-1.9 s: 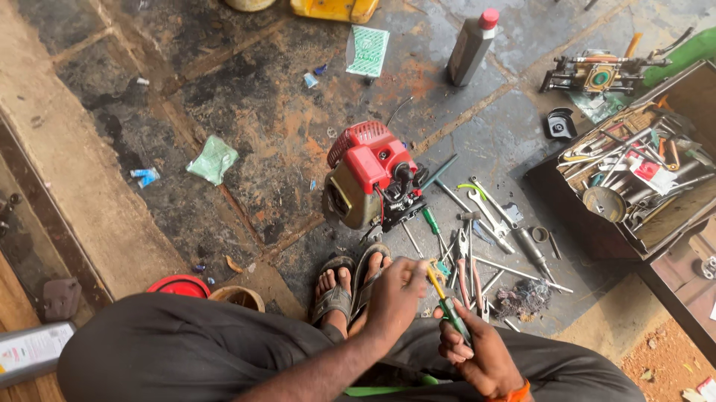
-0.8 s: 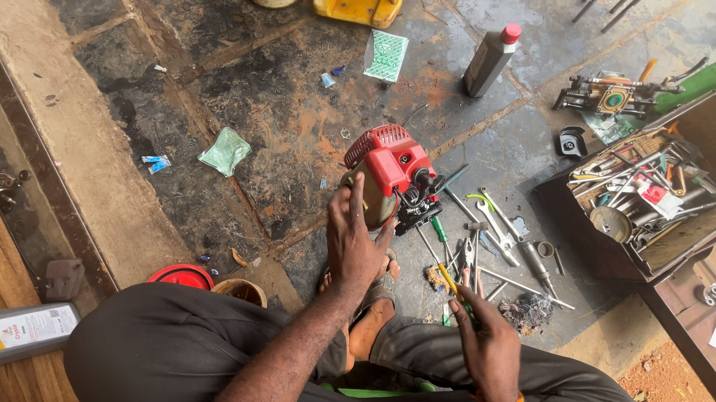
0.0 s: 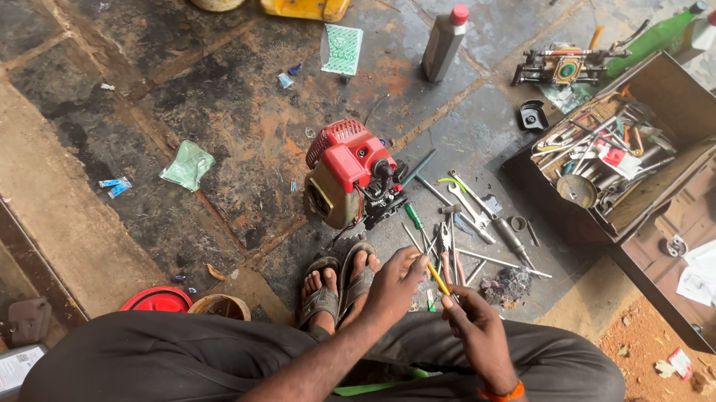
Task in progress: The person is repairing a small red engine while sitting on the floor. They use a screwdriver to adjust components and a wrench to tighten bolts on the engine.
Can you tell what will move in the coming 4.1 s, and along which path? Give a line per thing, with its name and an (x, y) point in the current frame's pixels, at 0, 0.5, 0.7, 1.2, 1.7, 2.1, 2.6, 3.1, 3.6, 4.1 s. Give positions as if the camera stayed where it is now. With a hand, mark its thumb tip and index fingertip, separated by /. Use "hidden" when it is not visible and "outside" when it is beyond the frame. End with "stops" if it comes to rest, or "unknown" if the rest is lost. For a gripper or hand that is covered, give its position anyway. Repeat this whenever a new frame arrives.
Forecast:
green-handled screwdriver with yellow sleeve: (446, 293) (444, 277) (446, 278) (454, 281) (452, 280) (452, 277) (449, 273) (445, 274) (438, 275) (464, 287)
left hand: (425, 261)/(422, 254) (422, 239)/(432, 235) (425, 246)/(440, 244) (439, 251)/(450, 255) (438, 252)/(449, 255) (436, 248)/(451, 252) (429, 206)/(408, 228) (394, 145)/(364, 132) (391, 147)/(364, 137) (410, 195)/(393, 194)
right hand: (447, 302)/(444, 291) (439, 288)/(443, 271) (444, 284)/(449, 275) (469, 284)/(450, 296) (473, 280)/(454, 295) (473, 279)/(453, 294) (453, 296)/(466, 279) (453, 280)/(447, 276) (444, 277)/(428, 270) (465, 308)/(448, 303)

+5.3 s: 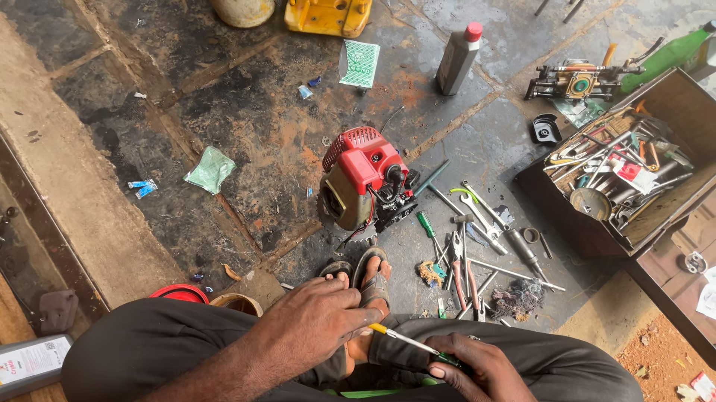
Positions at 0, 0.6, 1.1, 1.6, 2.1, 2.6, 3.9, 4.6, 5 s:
green-handled screwdriver with yellow sleeve: (425, 348) (406, 334) (405, 330) (432, 272) (430, 268) (434, 267) (420, 241) (489, 267) (473, 252)
left hand: (361, 332)/(378, 315) (369, 341)/(376, 324) (405, 344)/(406, 331) (416, 132)/(403, 123) (415, 148)/(389, 154) (415, 152)/(387, 150) (433, 154)/(387, 151) (421, 161)/(383, 156) (420, 164)/(383, 162)
right hand: (437, 370)/(430, 345) (420, 359)/(418, 323) (427, 347)/(428, 338) (449, 309)/(455, 289) (448, 308)/(446, 294) (449, 304)/(443, 292) (459, 282)/(469, 277) (487, 261)/(493, 262) (528, 224)/(535, 246)

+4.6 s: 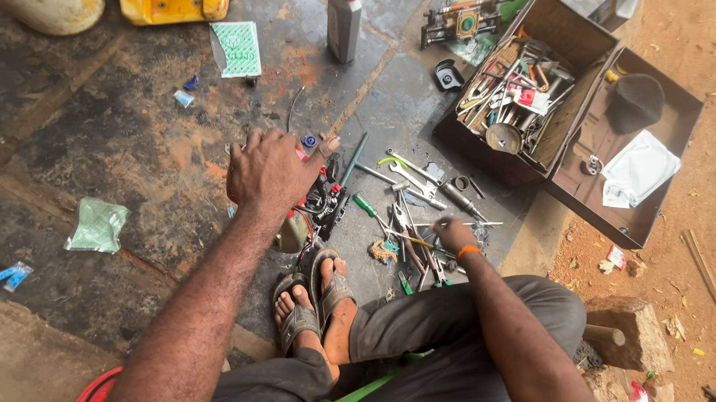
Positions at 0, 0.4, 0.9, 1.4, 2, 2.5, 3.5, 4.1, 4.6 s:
green-handled screwdriver with yellow sleeve: (431, 247) (411, 238) (411, 238) (411, 238) (411, 238) (411, 238) (411, 238) (411, 238) hidden
thick steel impact screwdriver: (460, 200) (449, 205) (461, 193) (389, 249) (382, 248) stops
left hand: (333, 149)/(292, 151) (333, 153)/(293, 158) (335, 147)/(290, 147) (334, 143)/(290, 144) (335, 142)/(293, 146) (335, 143)/(292, 147) (337, 143)/(294, 148) (342, 143)/(294, 146) (348, 146)/(299, 150)
right hand: (426, 220)/(432, 218) (452, 173)/(463, 191) (460, 190)/(462, 180) (397, 265)/(406, 239) (395, 258)/(400, 234) (396, 258)/(401, 235) (403, 258)/(403, 233) (397, 257)/(407, 233) (391, 264)/(409, 250)

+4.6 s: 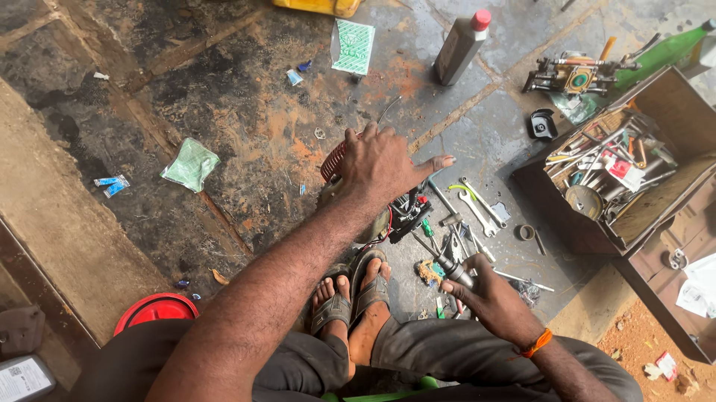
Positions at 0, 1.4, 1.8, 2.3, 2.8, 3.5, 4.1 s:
left hand: (449, 164)/(395, 154) (463, 171)/(405, 153) (457, 175)/(404, 154) (441, 166)/(393, 151) stops
right hand: (447, 288)/(466, 280) (453, 277)/(470, 284) (440, 287)/(450, 289) (455, 285)/(473, 270) (449, 280)/(467, 265) stops

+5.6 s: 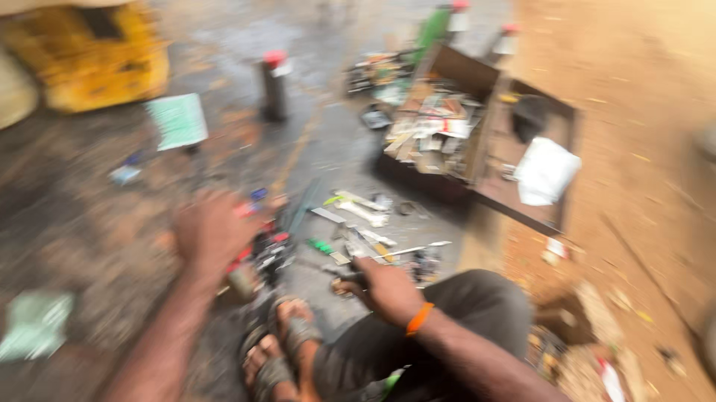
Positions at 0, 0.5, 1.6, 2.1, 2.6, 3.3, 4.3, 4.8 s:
left hand: (275, 215)/(241, 212) (274, 206)/(241, 207) (282, 200)/(242, 205) (280, 201)/(240, 202) (287, 206)/(243, 203) (292, 208)/(247, 205) (301, 209)/(253, 200) (293, 208)/(251, 201)

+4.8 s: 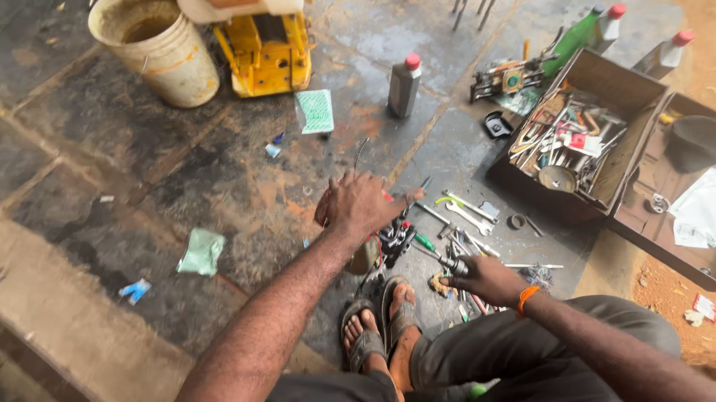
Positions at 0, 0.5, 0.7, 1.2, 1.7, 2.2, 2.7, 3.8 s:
thick steel impact screwdriver: (454, 265) (487, 282) (481, 279) (492, 285) stops
small red engine: (366, 226) (359, 225) (356, 223) (341, 232) (304, 248) (283, 237) (315, 239) (334, 256)
metal sprocket stand with legs: hidden hidden hidden (372, 241) (353, 233) (369, 211) (407, 169) (407, 169)
left hand: (422, 198)/(379, 188) (389, 178)/(336, 156) (392, 182)/(328, 158) (367, 206)/(298, 173) (310, 228)/(268, 232) (273, 230)/(251, 232) (331, 228)/(279, 212) (339, 239)/(318, 236)
right hand: (442, 284)/(460, 278) (472, 275)/(485, 272) (465, 264)/(478, 254) (415, 275)/(419, 263) (346, 287)/(334, 252) (358, 254)/(356, 223) (361, 252)/(358, 224) (359, 289)/(361, 250)

